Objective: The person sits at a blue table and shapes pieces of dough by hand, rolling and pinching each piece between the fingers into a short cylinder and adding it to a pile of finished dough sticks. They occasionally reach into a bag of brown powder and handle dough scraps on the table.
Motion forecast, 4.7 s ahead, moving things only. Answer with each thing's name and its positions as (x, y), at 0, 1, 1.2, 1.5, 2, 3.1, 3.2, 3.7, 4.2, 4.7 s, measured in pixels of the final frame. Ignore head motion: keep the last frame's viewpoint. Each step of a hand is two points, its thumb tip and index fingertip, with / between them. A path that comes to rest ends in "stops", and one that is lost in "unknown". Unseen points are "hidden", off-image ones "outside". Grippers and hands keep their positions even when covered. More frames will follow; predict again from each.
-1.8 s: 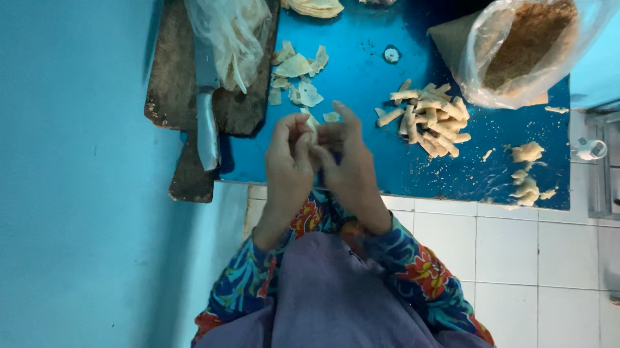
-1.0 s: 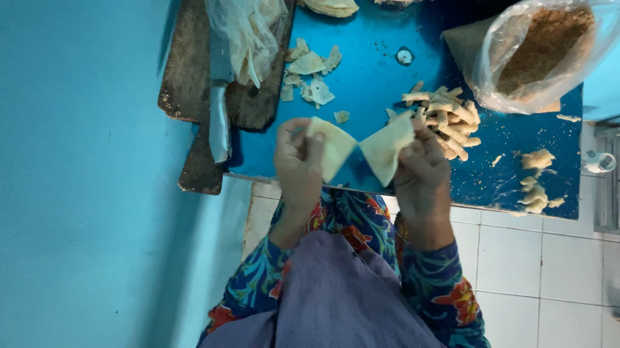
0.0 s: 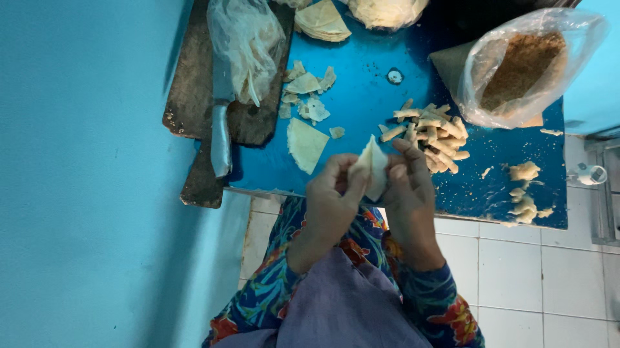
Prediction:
thin triangular dough wrapper: (374, 168) (371, 215) stops
left hand: (365, 170)/(360, 162) (360, 223)/(365, 212) (357, 227)/(362, 217) (358, 226)/(366, 216) (365, 225)/(377, 215) (359, 218)/(366, 213) (362, 206)/(358, 200) (357, 200)/(359, 194) (356, 203)/(363, 199) (355, 200)/(359, 197)
right hand: (390, 170)/(399, 144) (503, 242)/(501, 208) (491, 247)/(483, 222) (497, 254)/(489, 222) (470, 227)/(443, 209) (471, 176)/(458, 167) (509, 127)/(513, 113) (478, 109)/(518, 71) (509, 91)/(523, 80) (373, 198)/(375, 173)

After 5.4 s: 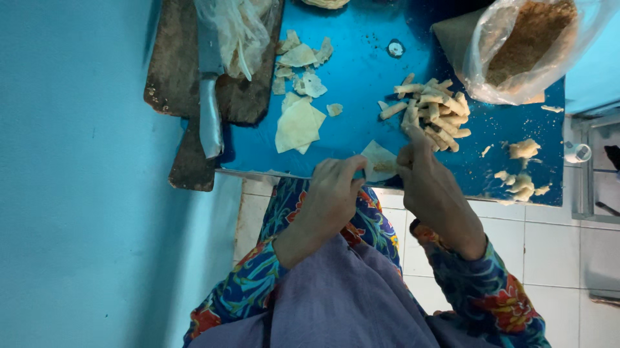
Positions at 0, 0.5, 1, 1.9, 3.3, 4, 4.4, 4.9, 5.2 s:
thin triangular dough wrapper: (380, 162) (378, 163) (376, 159) (379, 158) (382, 152) (405, 104) stops
thin triangular dough wrapper: (297, 127) (297, 127) (297, 127) (297, 127) (307, 133) (367, 160) (384, 157) (384, 167) (429, 151)
thin triangular dough wrapper: hidden hidden hidden hidden hidden (366, 161) (382, 158) (381, 168) (337, 146)
left hand: (363, 181)/(365, 164) (368, 184)/(371, 173) (365, 165)/(370, 159) (372, 159)/(369, 158) (305, 134)/(299, 116) (355, 163)/(349, 146) (366, 167)/(369, 147) (377, 168)/(367, 149) (325, 142)/(323, 133)
right hand: (403, 171)/(407, 134) (387, 169)/(387, 140) (382, 168)/(375, 120) (394, 159)/(385, 113) (388, 166)/(396, 120) (376, 165)/(405, 120) (380, 175)/(419, 134) (397, 174)/(420, 138) (451, 153)/(476, 125)

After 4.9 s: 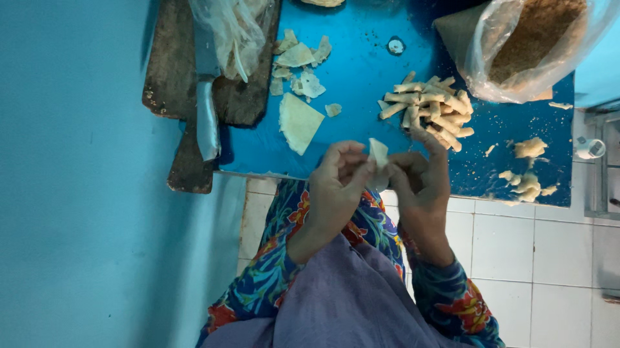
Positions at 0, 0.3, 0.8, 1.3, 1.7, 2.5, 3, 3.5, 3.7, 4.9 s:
thin triangular dough wrapper: (379, 163) (425, 146) (378, 162) stops
thin triangular dough wrapper: (375, 164) (330, 142) (307, 136) stops
left hand: (371, 164)/(361, 145) (318, 138)/(316, 128) (364, 187)/(369, 172) (351, 189)/(366, 178) (353, 192)/(368, 179) (356, 190)/(369, 180) (356, 190)/(370, 178) (355, 190)/(370, 178) (356, 190)/(370, 178) (353, 174)/(351, 157)
right hand: (391, 170)/(415, 134) (446, 148)/(472, 120) (495, 198)/(478, 170) (498, 206)/(467, 183) (392, 170)/(371, 139) (401, 162)/(382, 137) (419, 178)/(403, 160) (415, 177)/(384, 149) (421, 170)/(391, 140) (496, 41)/outside

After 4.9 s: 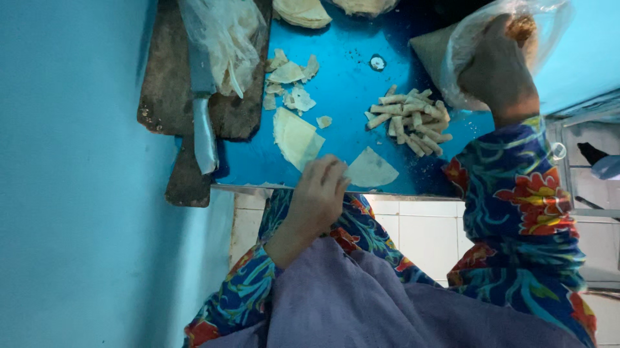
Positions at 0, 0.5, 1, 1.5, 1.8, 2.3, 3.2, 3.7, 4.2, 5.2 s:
thin triangular dough wrapper: (303, 146) (303, 146) (303, 146) (303, 146) (303, 146) (303, 146) (303, 146) (303, 146) (325, 153) (364, 165)
left hand: (348, 183)/(344, 167) (347, 177)/(340, 174) (349, 175)/(344, 175) (349, 192)/(363, 174) (351, 196)/(369, 174) (362, 172)/(365, 163) (359, 168)/(363, 154) (356, 191)/(356, 177) (320, 141)/(312, 122) (357, 173)/(345, 146)
right hand: (468, 57)/(505, 12) (385, 161)/(390, 136) (391, 173)/(397, 141) (402, 175)/(401, 137) (391, 176)/(391, 142) (374, 169)/(370, 121) (381, 165)/(379, 130) (383, 178)/(385, 145) (391, 174)/(391, 132) (384, 166)/(409, 120)

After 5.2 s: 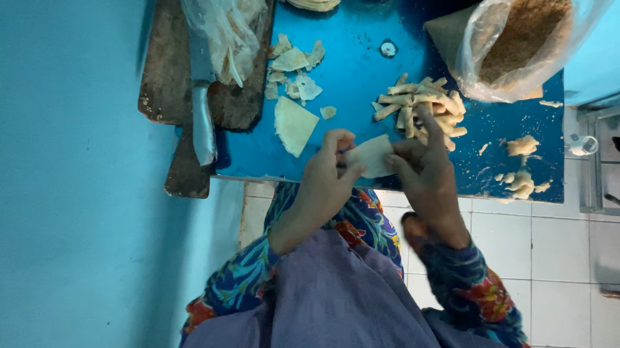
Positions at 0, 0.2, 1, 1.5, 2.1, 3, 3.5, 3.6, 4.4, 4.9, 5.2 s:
thin triangular dough wrapper: (369, 158) (371, 162) (372, 170) stops
left hand: (362, 165)/(350, 137) (360, 190)/(360, 165) (354, 195)/(364, 184) (353, 195)/(363, 184) (351, 193)/(362, 185) (351, 193)/(363, 184) (349, 195)/(360, 186) (350, 192)/(361, 184) (349, 189)/(361, 184) (354, 188)/(364, 182) (355, 190)/(362, 186)
right hand: (391, 159)/(420, 110) (415, 183)/(444, 136) (407, 169)/(379, 154) (408, 163)/(382, 136) (389, 178)/(372, 147) (398, 164)/(374, 139) (413, 180)/(389, 181) (408, 167)/(399, 165) (543, 29)/(547, 27) (488, 51)/(521, 19) (498, 50)/(524, 29)

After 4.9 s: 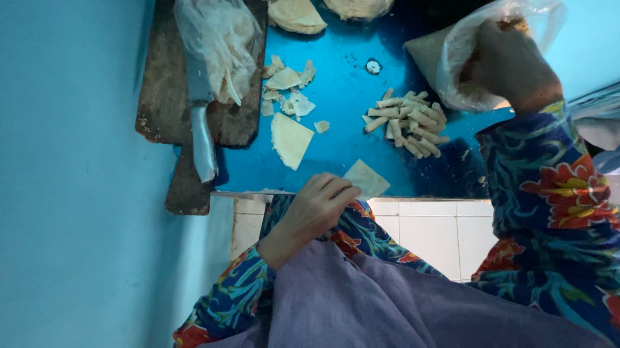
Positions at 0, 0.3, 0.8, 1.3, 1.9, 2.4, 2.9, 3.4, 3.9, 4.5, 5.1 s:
thin triangular dough wrapper: (366, 180) (366, 180) (366, 180) (366, 180) (360, 180) (356, 178) (352, 176) (355, 174) (353, 171) (353, 174) (355, 159)
left hand: (346, 197)/(355, 191) (347, 200)/(353, 195) (343, 207)/(353, 196) (342, 203)/(346, 198) (353, 206)/(356, 196) (350, 202)/(356, 189) (350, 188)/(350, 184) (353, 182)/(352, 176) (346, 183)/(348, 176) (341, 195)/(342, 180) (283, 139)/(280, 122)
right hand: (458, 67)/(485, 39) (467, 66)/(488, 48) (359, 188)/(361, 177) (376, 189)/(375, 180) (385, 185)/(381, 156) (368, 191)/(366, 160) (365, 183)/(357, 140) (364, 182)/(362, 152) (368, 183)/(364, 153) (373, 183)/(364, 154) (364, 169)/(358, 145)

